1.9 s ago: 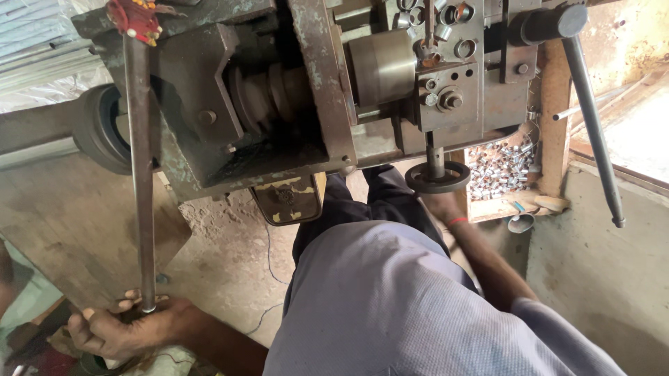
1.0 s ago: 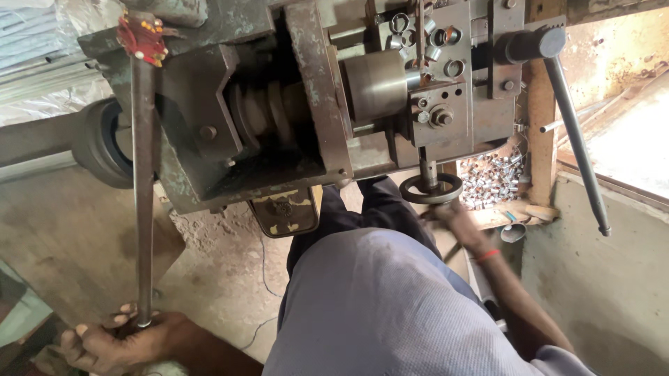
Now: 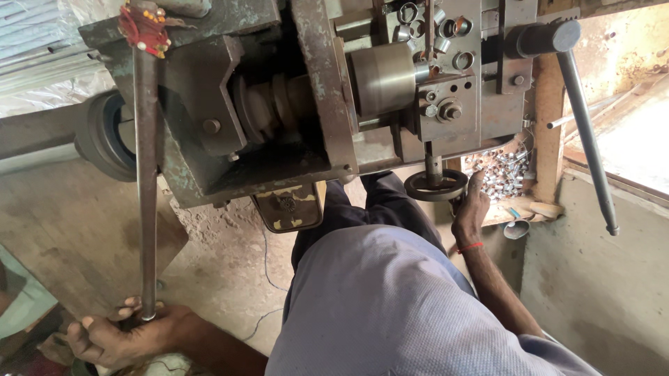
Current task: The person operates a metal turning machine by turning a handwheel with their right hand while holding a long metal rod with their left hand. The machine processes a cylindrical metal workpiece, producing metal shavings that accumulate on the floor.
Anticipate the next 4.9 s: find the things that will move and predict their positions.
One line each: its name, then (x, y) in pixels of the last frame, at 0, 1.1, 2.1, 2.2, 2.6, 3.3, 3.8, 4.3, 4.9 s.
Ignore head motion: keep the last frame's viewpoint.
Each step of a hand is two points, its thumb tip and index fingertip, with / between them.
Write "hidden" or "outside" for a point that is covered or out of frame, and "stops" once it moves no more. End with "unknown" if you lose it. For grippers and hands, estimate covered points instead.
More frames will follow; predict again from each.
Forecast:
left hand: (122, 302)/(93, 311) (136, 307)/(99, 322) (122, 303)/(98, 313) (115, 304)/(101, 310) (119, 303)/(102, 312) (120, 308)/(91, 321) (136, 307)/(99, 321) (122, 304)/(90, 317) (121, 307)/(91, 314)
right hand: (483, 175)/(451, 183) (433, 192)/(421, 186) (473, 184)/(447, 184) (481, 182)/(449, 185) (489, 180)/(460, 201) (444, 191)/(439, 192) (437, 196)/(425, 187) (433, 195)/(428, 185) (486, 179)/(458, 200)

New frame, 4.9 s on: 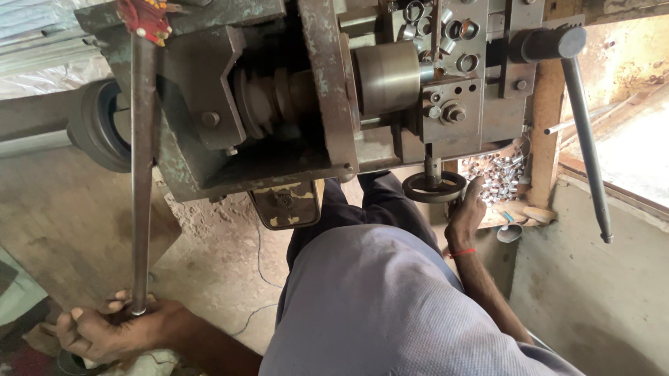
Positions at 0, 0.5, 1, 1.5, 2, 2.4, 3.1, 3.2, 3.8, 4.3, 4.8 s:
black metal handwheel: (434, 186) (434, 187) (433, 185) (436, 184) (432, 188) (434, 183) (433, 186) (433, 190) (422, 199) (434, 185) (432, 186)
long metal lever rod with red cloth: (141, 175) (142, 178) (139, 178) (148, 175) (139, 178) (139, 174) (139, 178) (143, 182) (146, 198) (141, 179) (139, 179)
left hand: (110, 300)/(79, 306) (108, 302)/(83, 306) (116, 302)/(80, 311) (99, 313)/(82, 310) (112, 298)/(79, 307) (113, 296)/(80, 308) (115, 298)/(77, 313) (113, 300)/(75, 315) (106, 322)/(78, 329) (88, 318)/(66, 314) (88, 306)/(70, 309)
right hand: (484, 178)/(455, 199) (474, 181)/(453, 204) (449, 197)/(440, 200) (426, 189)/(424, 186) (414, 196)/(411, 192) (480, 178)/(449, 186) (444, 189)/(430, 199) (411, 196)/(410, 199) (409, 207)/(410, 200) (442, 199)/(435, 195) (467, 186)/(442, 191)

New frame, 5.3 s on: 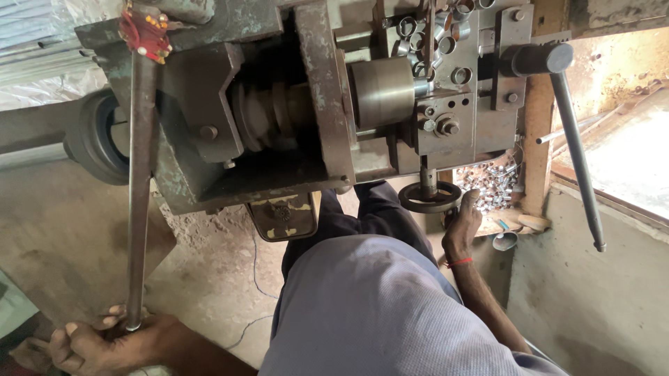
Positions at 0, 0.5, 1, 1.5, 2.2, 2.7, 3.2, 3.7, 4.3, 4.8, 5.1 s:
left hand: (96, 316)/(70, 322) (97, 320)/(83, 320) (106, 316)/(72, 330) (119, 313)/(86, 325) (111, 310)/(73, 322) (89, 321)/(81, 315) (99, 318)/(89, 314) (109, 316)/(79, 323) (107, 307)/(93, 317) (111, 313)/(89, 318) (120, 310)/(88, 316)
right hand: (478, 192)/(452, 216) (442, 198)/(426, 213) (431, 212)/(427, 214) (403, 203)/(406, 199) (459, 196)/(436, 206) (483, 187)/(456, 207) (422, 200)/(415, 209) (408, 211)/(405, 214) (434, 207)/(430, 205) (459, 193)/(437, 196) (477, 188)/(446, 202)

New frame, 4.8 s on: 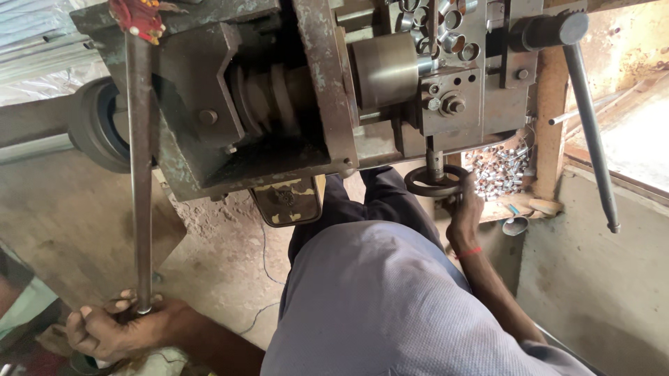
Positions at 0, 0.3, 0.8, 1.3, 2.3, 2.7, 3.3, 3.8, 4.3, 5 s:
left hand: (117, 298)/(97, 303) (126, 296)/(97, 302) (115, 299)/(88, 306) (109, 302)/(87, 307) (118, 300)/(86, 307) (115, 297)/(89, 304) (123, 297)/(93, 303) (112, 301)/(88, 304) (131, 297)/(104, 307) (121, 295)/(89, 305)
right hand: (467, 177)/(445, 182) (486, 172)/(454, 187) (483, 168)/(459, 195) (447, 182)/(441, 189) (413, 190)/(411, 192) (478, 174)/(450, 174) (485, 169)/(456, 185) (448, 186)/(442, 186) (432, 187)/(426, 178) (448, 184)/(431, 191)

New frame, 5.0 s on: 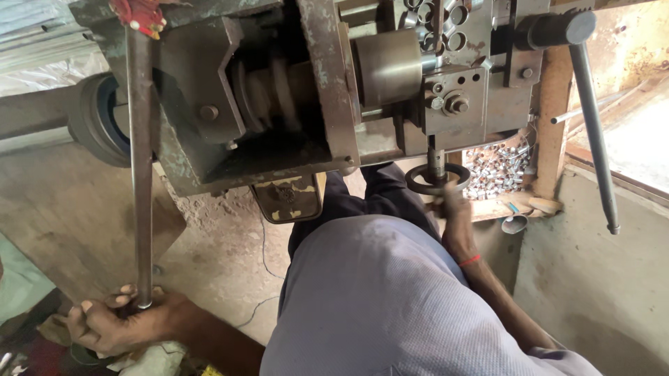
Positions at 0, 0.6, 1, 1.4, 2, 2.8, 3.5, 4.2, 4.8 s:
left hand: (121, 292)/(89, 301) (103, 303)/(101, 296) (111, 299)/(91, 301) (111, 297)/(93, 301) (124, 295)/(92, 305) (117, 290)/(89, 300) stops
right hand: (449, 184)/(432, 191) (487, 171)/(455, 191) (439, 187)/(431, 194) (454, 192)/(444, 193) (418, 197)/(417, 194) (481, 171)/(451, 174) (483, 169)/(457, 191) (426, 200)/(420, 205) (447, 192)/(438, 185)

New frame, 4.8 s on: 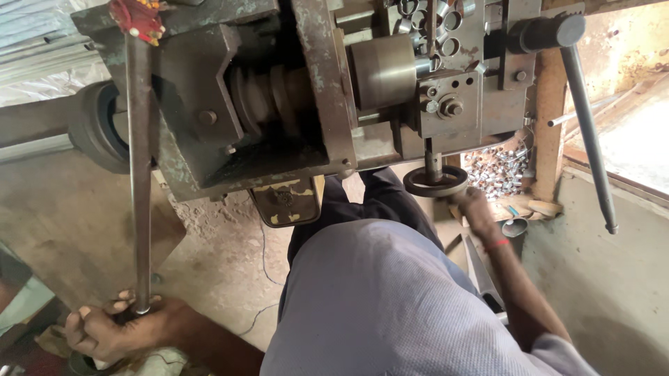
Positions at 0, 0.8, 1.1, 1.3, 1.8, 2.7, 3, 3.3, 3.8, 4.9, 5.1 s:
long metal lever rod with red cloth: (140, 174) (138, 172) (138, 175) (142, 174) (139, 175) (141, 177) (147, 180) (141, 176) (144, 191) (146, 181) (143, 180)
left hand: (116, 298)/(89, 304) (88, 314)/(85, 303) (102, 308)/(81, 310) (113, 299)/(86, 305) (117, 298)/(88, 306) (111, 298)/(96, 303) (99, 312)/(95, 305) (97, 308)/(98, 301) (112, 310)/(84, 319) (106, 306)/(98, 306) (97, 309)/(99, 301)
right hand: (446, 193)/(436, 186) (484, 168)/(450, 176) (483, 167)/(456, 192) (451, 179)/(436, 196) (431, 202)/(425, 209) (414, 194)/(411, 197) (472, 179)/(447, 181) (486, 173)/(457, 192) (472, 180)/(450, 205) (411, 204)/(407, 199) (450, 188)/(443, 183)

